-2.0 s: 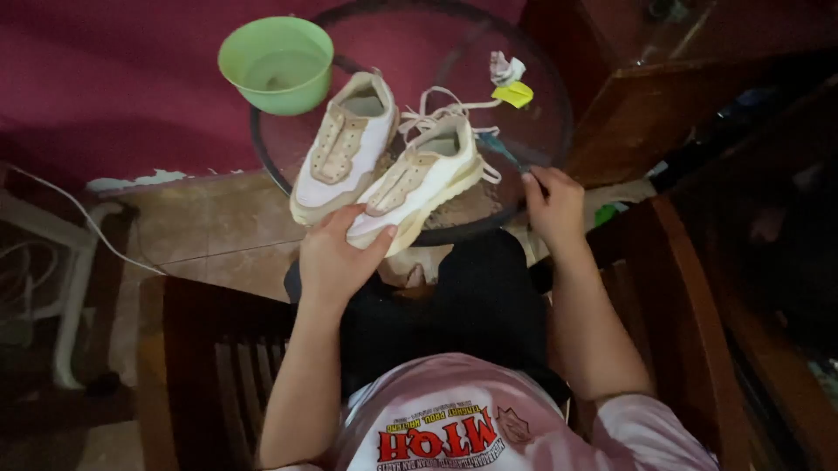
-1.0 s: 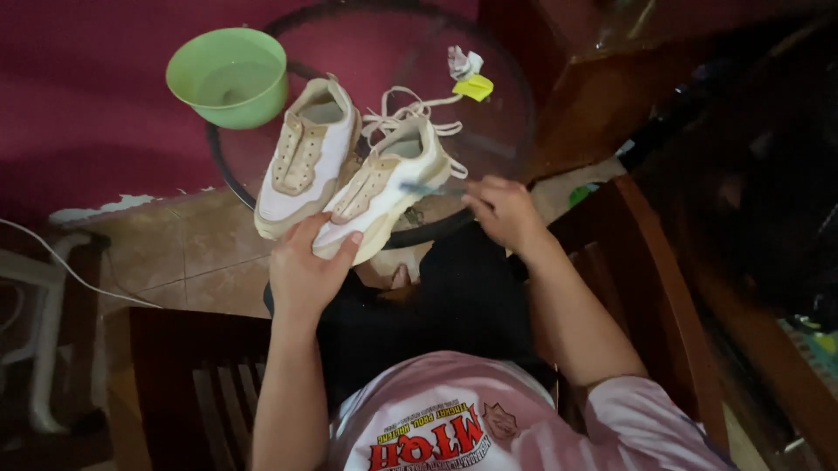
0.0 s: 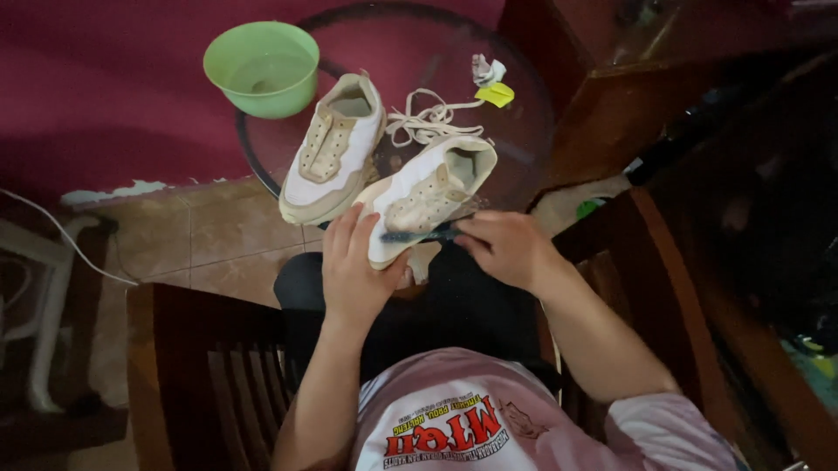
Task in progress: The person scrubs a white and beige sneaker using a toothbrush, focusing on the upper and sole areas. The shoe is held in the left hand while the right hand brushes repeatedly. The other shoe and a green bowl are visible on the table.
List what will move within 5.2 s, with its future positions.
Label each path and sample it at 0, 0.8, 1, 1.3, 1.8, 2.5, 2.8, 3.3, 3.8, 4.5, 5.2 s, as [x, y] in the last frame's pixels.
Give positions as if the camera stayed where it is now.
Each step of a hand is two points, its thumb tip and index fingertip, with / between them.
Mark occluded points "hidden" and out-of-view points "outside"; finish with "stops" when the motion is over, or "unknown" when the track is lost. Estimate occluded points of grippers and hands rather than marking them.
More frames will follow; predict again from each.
blue toothbrush: [424, 235] [465, 204] [455, 214] [446, 218] [490, 163] [503, 158] [507, 146] [510, 139] [504, 156] [468, 190] [410, 235]
left hand: [411, 247]/[377, 214] [414, 257]/[397, 196] [406, 267]/[397, 212] [410, 256]/[388, 205] [416, 259]/[392, 208] [409, 249]/[390, 199] [404, 251]/[383, 200] [385, 240]/[363, 200] [359, 211]/[353, 191] [392, 253]/[369, 196] [395, 257]/[373, 199]
right hand: [455, 237]/[455, 230] [503, 214]/[495, 198] [495, 215]/[488, 204] [485, 220]/[481, 203] [521, 183]/[522, 173] [536, 171]/[538, 167] [539, 160]/[549, 160] [538, 159]/[539, 150] [534, 170]/[530, 162] [502, 199]/[500, 184] [447, 227]/[444, 217]

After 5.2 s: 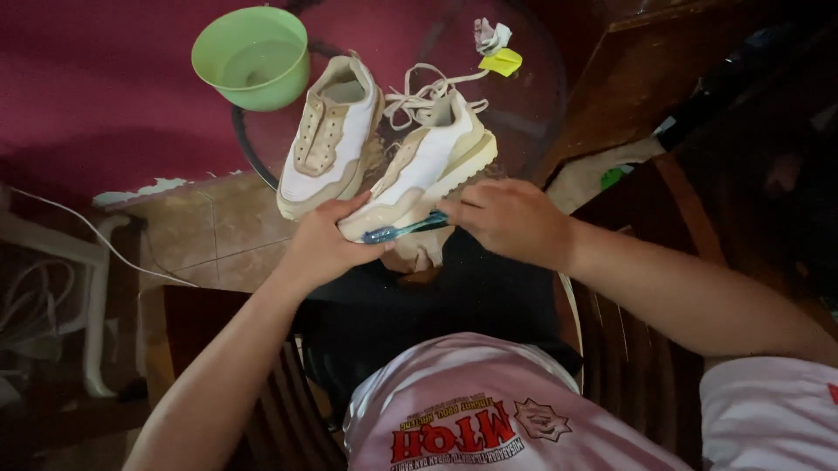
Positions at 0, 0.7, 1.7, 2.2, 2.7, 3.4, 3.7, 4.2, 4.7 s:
blue toothbrush: [409, 228] [476, 170] [508, 128] [535, 126] [525, 136] [530, 106] [521, 122] [525, 112] [523, 109]
left hand: [394, 252]/[369, 191] [389, 250]/[367, 193] [389, 245]/[363, 192] [392, 245]/[365, 193] [397, 252]/[371, 194] [409, 256]/[384, 197] [410, 264]/[379, 198] [409, 247]/[358, 194] [407, 249]/[361, 201]
right hand: [447, 217]/[444, 206] [517, 164]/[513, 157] [540, 145]/[539, 137] [564, 137]/[560, 132] [551, 149]/[551, 157] [556, 132]/[550, 132] [550, 145]/[544, 143] [553, 138]/[547, 129] [555, 127]/[548, 116]

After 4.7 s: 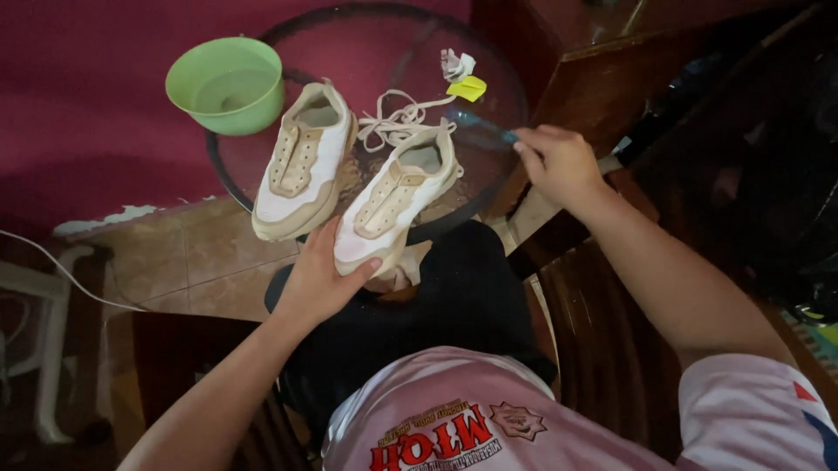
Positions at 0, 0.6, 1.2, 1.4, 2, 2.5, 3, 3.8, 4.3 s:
blue toothbrush: [487, 128] [480, 156] [468, 143] [431, 205] [444, 184] [416, 222] [454, 173] [443, 175] [426, 221]
right hand: [517, 144]/[510, 134] [512, 164]/[507, 155] [507, 160]/[502, 152] [483, 204]/[463, 191] [489, 194]/[480, 181] [462, 222]/[464, 224] [503, 193]/[494, 181] [491, 190]/[487, 184] [468, 212]/[455, 201]

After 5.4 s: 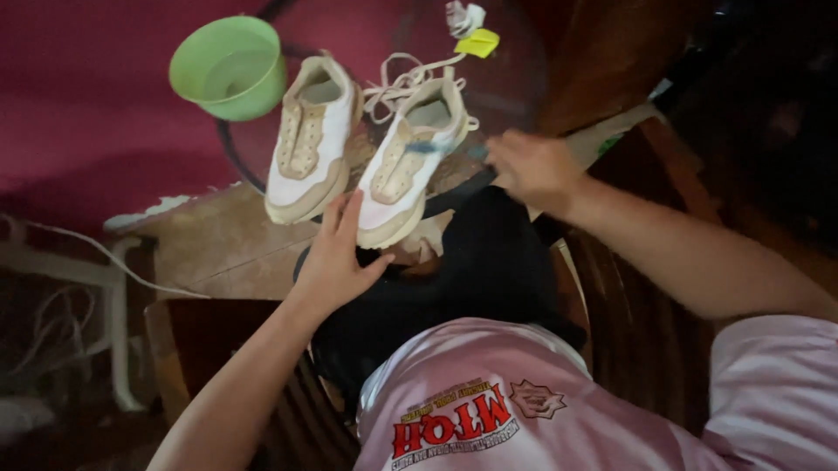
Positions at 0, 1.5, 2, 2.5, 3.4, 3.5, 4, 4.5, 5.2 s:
blue toothbrush: [452, 150] [429, 216] [447, 201] [448, 187] [441, 169] [455, 127] [427, 203] [383, 182] [382, 212]
left hand: [389, 256]/[357, 190] [389, 248]/[353, 191] [391, 245]/[355, 197] [384, 241]/[352, 193] [389, 242]/[355, 194] [386, 241]/[355, 195] [383, 239]/[348, 191] [386, 230]/[345, 193] [389, 220]/[344, 194]
right hand: [490, 161]/[482, 153] [467, 200]/[467, 197] [482, 185]/[495, 186] [484, 179]/[493, 177] [480, 179]/[489, 167] [492, 140]/[500, 140] [472, 193]/[471, 190] [443, 185]/[413, 171] [426, 218]/[412, 212]

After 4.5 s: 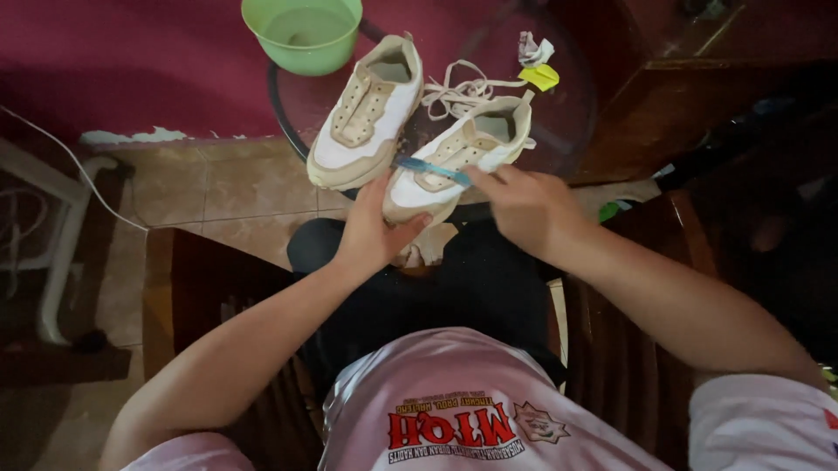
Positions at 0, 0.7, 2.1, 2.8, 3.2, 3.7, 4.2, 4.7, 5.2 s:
white and beige sneaker: [457, 158] [455, 158] [456, 161] [457, 161] [457, 153] [453, 141] [453, 143] [455, 144] [459, 153]
blue toothbrush: [439, 171] [429, 200] [452, 193] [516, 163] [540, 151] [552, 134] [531, 141] [550, 133] [563, 113]
left hand: [429, 219]/[398, 172] [427, 211]/[390, 174] [436, 220]/[394, 163] [413, 217]/[397, 169] [419, 210]/[395, 166] [389, 175]/[382, 161] [383, 174]/[379, 163] [391, 177]/[382, 160] [403, 194]/[387, 161]
right hand: [497, 191]/[471, 170] [473, 218]/[457, 209] [516, 231]/[482, 201] [562, 165]/[553, 157] [581, 172]/[567, 155] [582, 162]/[576, 149] [559, 170]/[553, 157] [580, 164]/[572, 161] [581, 149]/[575, 136]

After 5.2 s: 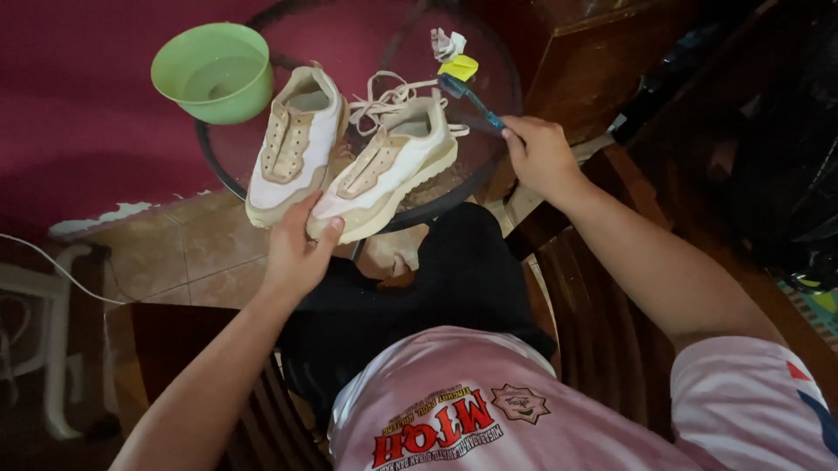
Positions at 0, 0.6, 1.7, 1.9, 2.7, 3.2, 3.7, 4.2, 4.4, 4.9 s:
white and beige sneaker: [385, 167] [375, 174] [411, 201] [415, 200] [414, 198] [412, 197] [396, 188] [387, 182] [382, 179] [380, 170]
blue toothbrush: [477, 103] [474, 111] [444, 176] [406, 212] [492, 121] [491, 128] [479, 126] [495, 117] [467, 118] [479, 110]
left hand: [339, 220]/[319, 192] [342, 221]/[307, 187] [383, 273]/[357, 255] [383, 271]/[364, 262] [381, 276]/[377, 246] [378, 266]/[375, 235] [367, 257]/[345, 219] [361, 251]/[336, 213] [353, 244]/[330, 209] [327, 219]/[319, 193]
right hand: [503, 133]/[495, 121] [504, 144]/[494, 133] [492, 199]/[465, 182] [477, 205]/[440, 195] [540, 136]/[514, 127] [543, 145]/[522, 133] [524, 136]/[507, 129] [525, 137]/[512, 121] [499, 143]/[487, 125] [505, 138]/[494, 135]

